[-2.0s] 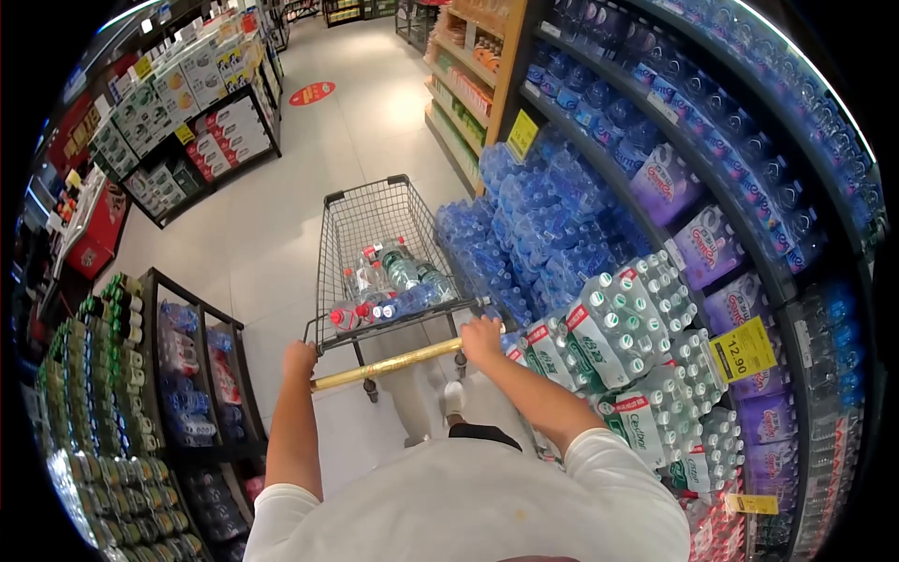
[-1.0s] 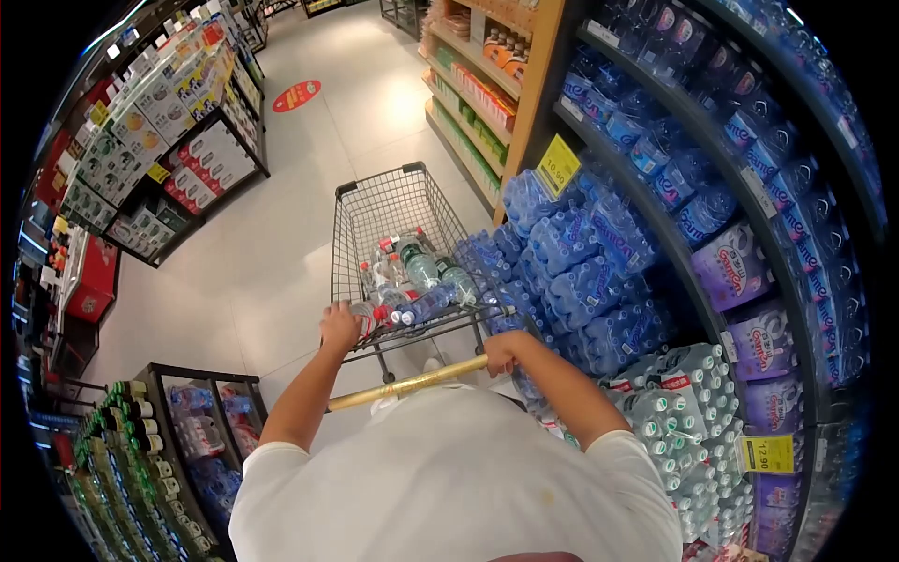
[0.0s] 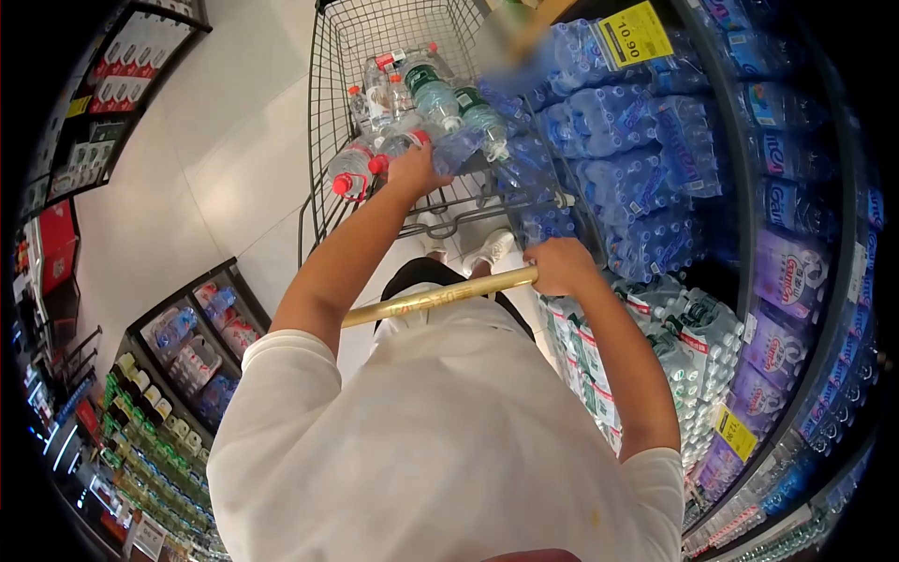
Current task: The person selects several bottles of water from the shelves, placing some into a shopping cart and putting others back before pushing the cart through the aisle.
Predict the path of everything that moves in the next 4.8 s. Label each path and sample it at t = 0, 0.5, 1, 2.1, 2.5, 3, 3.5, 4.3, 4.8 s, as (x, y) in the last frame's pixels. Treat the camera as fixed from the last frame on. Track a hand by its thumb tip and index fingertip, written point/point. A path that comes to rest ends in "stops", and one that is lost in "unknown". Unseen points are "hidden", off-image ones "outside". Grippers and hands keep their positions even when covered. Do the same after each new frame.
wire shopping cart with yellow handle: (414, 126) (433, 122) (465, 97) (714, 211) (714, 211) (545, 118) (502, 107) (492, 111) (452, 137)
purple-tinted water bottle with white cap: (452, 150) (453, 155) (477, 167) (811, 239) (816, 278) hidden hidden hidden hidden
left hand: (449, 181)/(430, 144) (446, 172)/(426, 157) (465, 162)/(436, 125) (831, 261)/(802, 209) (849, 314)/(835, 242) (563, 241)/(556, 228) (536, 249)/(523, 248) (532, 245)/(519, 247) (530, 245)/(518, 243)
right hand: (543, 278)/(533, 265) (544, 287)/(540, 277) (531, 280)/(512, 251) (769, 313)/(829, 292) (775, 318)/(809, 232) unknown

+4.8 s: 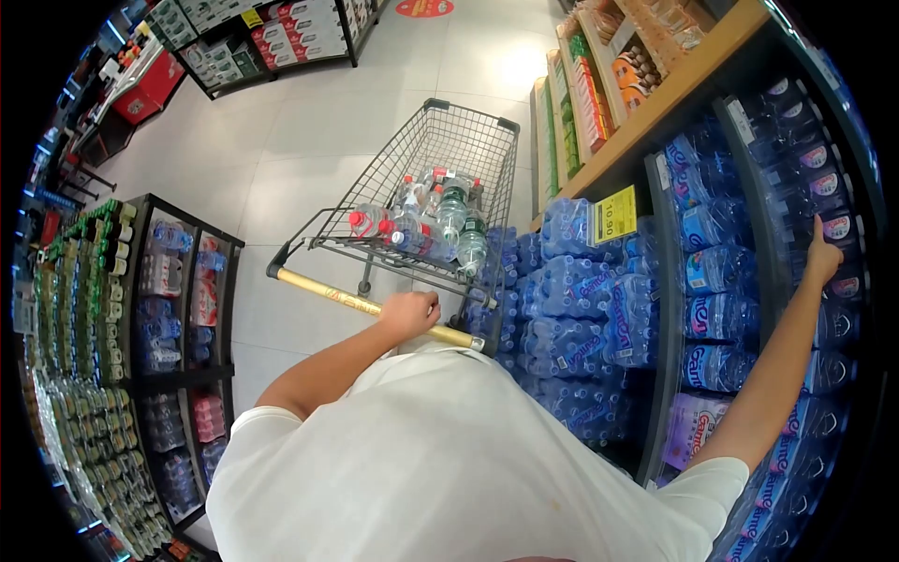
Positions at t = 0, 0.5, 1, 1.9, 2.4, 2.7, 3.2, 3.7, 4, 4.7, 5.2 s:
wire shopping cart with yellow handle: (421, 211) (430, 200) (444, 195) (450, 187) (449, 180) (445, 186) (476, 201) stops
purple-tinted water bottle with white cap: (423, 243) (423, 243) (429, 236) (428, 224) (422, 212) (465, 200) (603, 302) (674, 348) (745, 321) (836, 283) (827, 282)
left hand: (437, 309)/(431, 307) (410, 221)/(405, 209) (407, 249)/(409, 224) (412, 233)/(405, 224) (435, 207)/(429, 199) (476, 171)/(480, 162) (643, 185)/(643, 205) (684, 361)/(678, 351) (748, 352)/(767, 311) (835, 315)/(845, 269) (822, 322)/(838, 280)
right hand: (814, 213)/(833, 259) (695, 213)/(723, 200) (432, 342)/(460, 318) (427, 329)/(455, 306) (429, 327)/(456, 304) (460, 314)/(487, 305) (607, 391)/(611, 336) (607, 409)/(650, 412) (629, 429)/(682, 434) (599, 471)/(628, 472) (599, 470)/(622, 469)

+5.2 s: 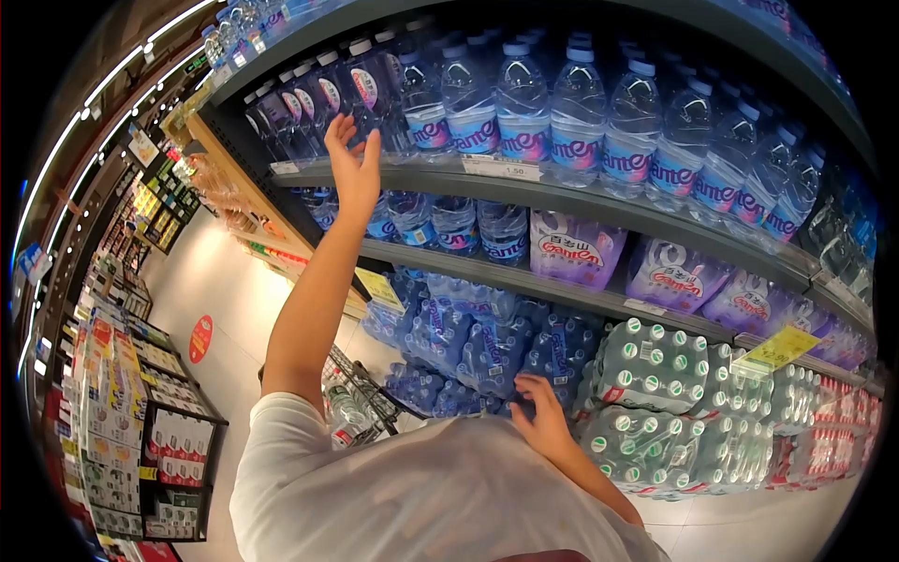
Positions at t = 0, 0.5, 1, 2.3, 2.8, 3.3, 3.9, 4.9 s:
wire shopping cart with yellow handle: (351, 398) (351, 398) (317, 428) (318, 437) (303, 430) (295, 439) (299, 474) (339, 521)
left hand: (379, 134)/(341, 116) (317, 390)/(310, 382) (340, 464)/(331, 469) (340, 520)/(328, 515) (291, 517)/(287, 514) (273, 526)/(271, 523) (325, 555)/(319, 554) outside
right hand: (515, 406)/(521, 382) (456, 411)/(449, 394) (385, 469)/(374, 461) (510, 528)/(513, 530) (524, 555)/(529, 555) outside (498, 527)/(500, 526) (587, 526)/(587, 526)

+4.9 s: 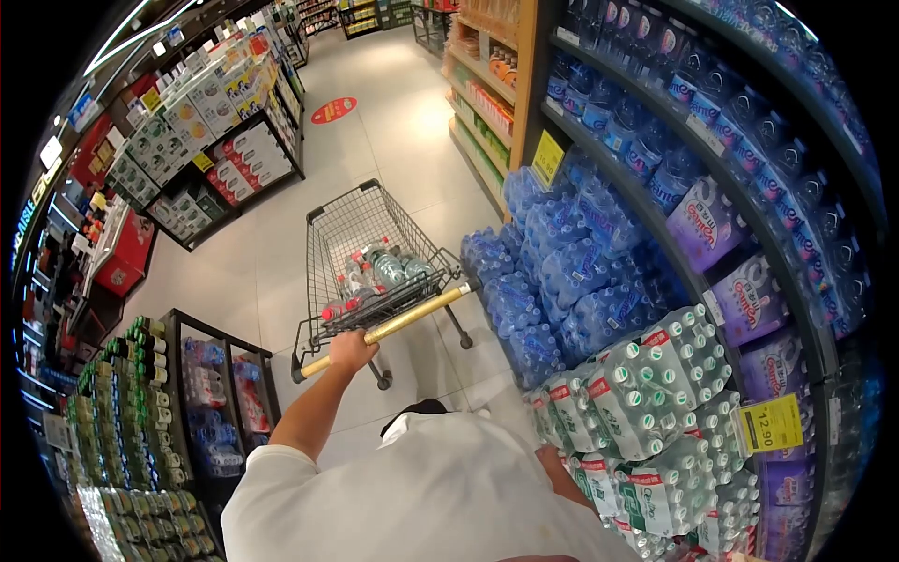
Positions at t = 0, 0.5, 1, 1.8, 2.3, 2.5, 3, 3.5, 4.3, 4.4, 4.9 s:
wire shopping cart with yellow handle: (372, 270) (371, 304) (357, 353) (419, 426) (437, 447) (431, 439) (414, 404) (403, 384) (390, 379) (390, 379) (399, 384)
left hand: (374, 345)/(363, 342) (374, 391)/(363, 386) (390, 428)/(380, 422) (426, 482)/(414, 476) (457, 501)/(445, 496) (458, 497)/(448, 491) (449, 488)/(442, 478) (442, 491)/(437, 477) (419, 492)/(417, 480) stops
right hand: (536, 451)/(534, 453) (536, 458)/(537, 461) (497, 525)/(499, 525) outside outside outside (519, 559)/(522, 558) (494, 551)/(497, 551) (492, 545)/(495, 546) (486, 549)/(490, 549) (482, 550)/(486, 550)

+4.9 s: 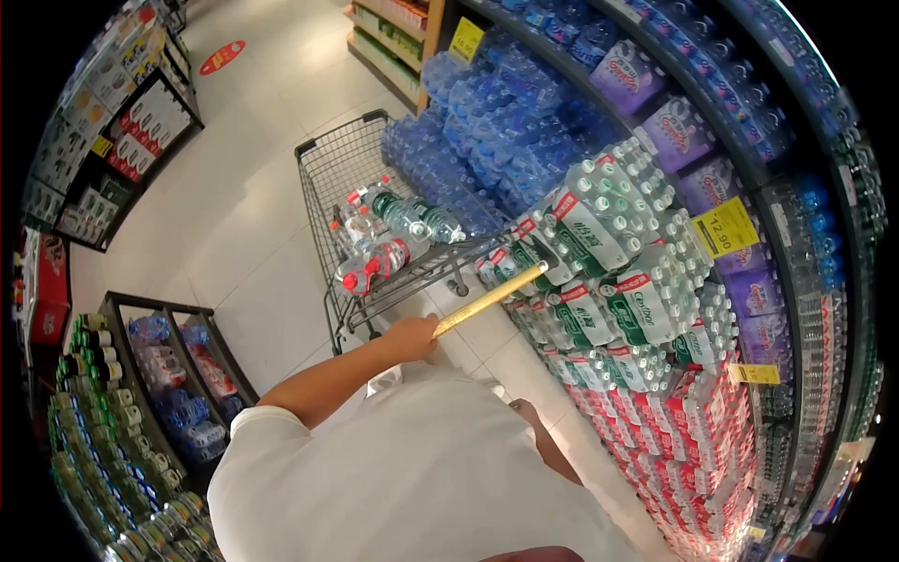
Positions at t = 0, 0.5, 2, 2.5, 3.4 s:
wire shopping cart with yellow handle: (386, 225) (394, 228) (357, 262) (360, 262) (377, 249)
left hand: (435, 342)/(429, 329) (481, 319)/(473, 304) (384, 307)/(377, 299) (385, 316)/(382, 321) (392, 314)/(386, 323)
right hand: (507, 406)/(509, 407) (507, 410)/(509, 409) (473, 346)/(484, 330) (485, 345)/(487, 331) (493, 336)/(490, 329)

